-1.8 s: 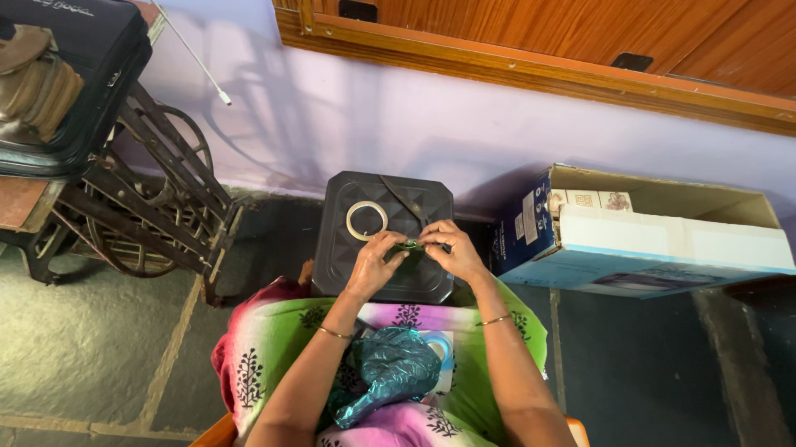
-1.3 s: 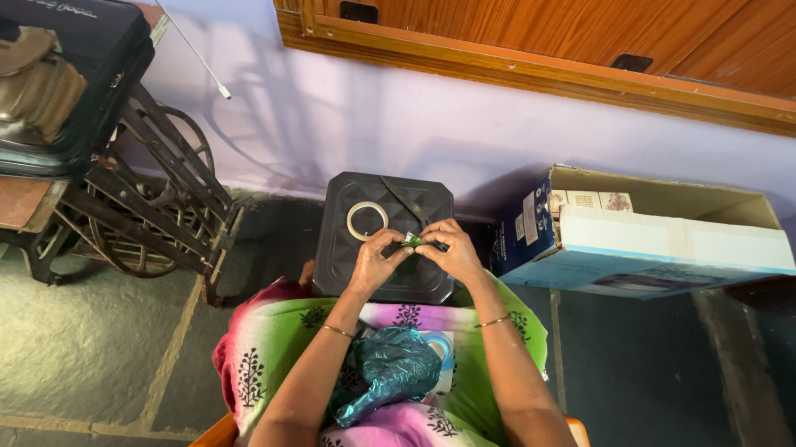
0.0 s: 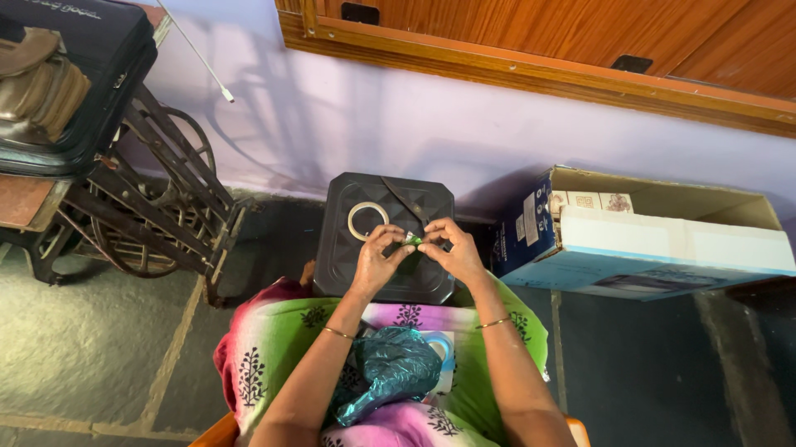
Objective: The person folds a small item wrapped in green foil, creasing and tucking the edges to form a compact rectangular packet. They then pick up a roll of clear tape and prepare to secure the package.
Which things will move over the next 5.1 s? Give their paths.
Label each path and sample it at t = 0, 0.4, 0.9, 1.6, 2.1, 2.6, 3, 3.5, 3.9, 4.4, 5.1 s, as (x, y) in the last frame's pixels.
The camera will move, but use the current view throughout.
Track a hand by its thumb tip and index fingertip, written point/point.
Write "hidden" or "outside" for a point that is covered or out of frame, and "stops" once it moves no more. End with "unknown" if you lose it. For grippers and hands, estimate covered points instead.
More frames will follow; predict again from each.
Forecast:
right hand: (422, 248)/(429, 231) (418, 250)/(417, 237) (418, 252)/(416, 244) (418, 244)/(428, 230) (418, 244)/(430, 227) (420, 250)/(422, 239) (420, 251)/(417, 241) (420, 248)/(418, 241) (419, 246)/(419, 244) stops

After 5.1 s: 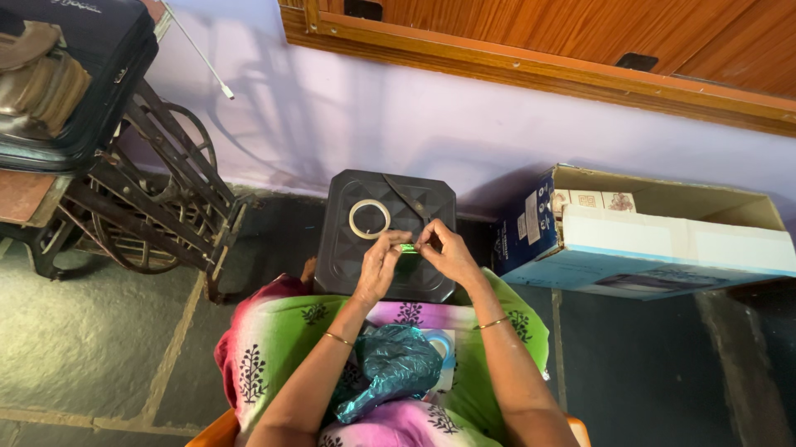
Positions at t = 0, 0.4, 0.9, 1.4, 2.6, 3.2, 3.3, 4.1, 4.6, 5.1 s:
roll of clear tape: (369, 219) (369, 219) (369, 219) (369, 219) (369, 219) (369, 219) (369, 219) (369, 219) (367, 215) (415, 191)
left hand: (398, 245)/(406, 235) (411, 258)/(411, 250) (410, 257)/(409, 248) (409, 257)/(407, 245) (406, 262)/(417, 241) (405, 249)/(414, 228) (401, 245)/(401, 225) (422, 264)/(422, 236) (439, 269)/(429, 239) (435, 261)/(422, 238)
right hand: (419, 246)/(426, 241) (421, 245)/(427, 241) (432, 250)/(428, 242) (421, 256)/(421, 246) (419, 259)/(421, 248) (421, 261)/(422, 249) (420, 262)/(421, 250) (424, 230)/(420, 227) (383, 231)/(376, 227) (423, 212)/(420, 205)

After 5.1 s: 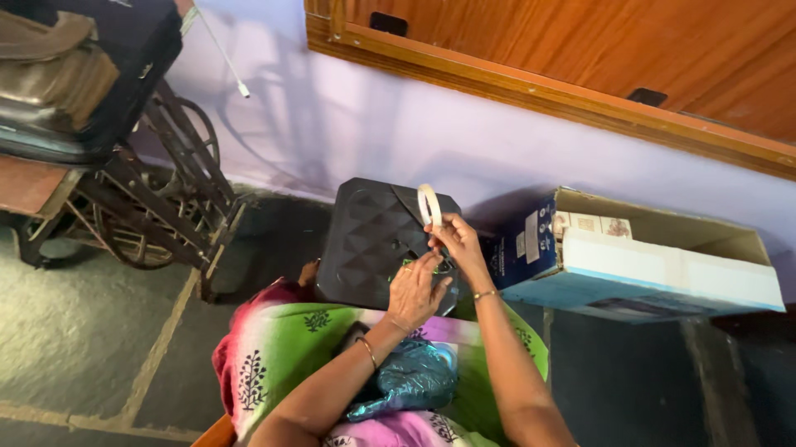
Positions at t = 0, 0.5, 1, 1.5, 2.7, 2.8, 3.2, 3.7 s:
roll of clear tape: (429, 207) (453, 223) (457, 220) (452, 230) (448, 234) stops
right hand: (437, 229)/(434, 222) (463, 237)/(455, 234) (461, 240)/(455, 233) (467, 237)/(458, 240) (458, 245)/(449, 239) (461, 241)/(452, 236) (459, 244)/(449, 238) (450, 260)/(442, 242)

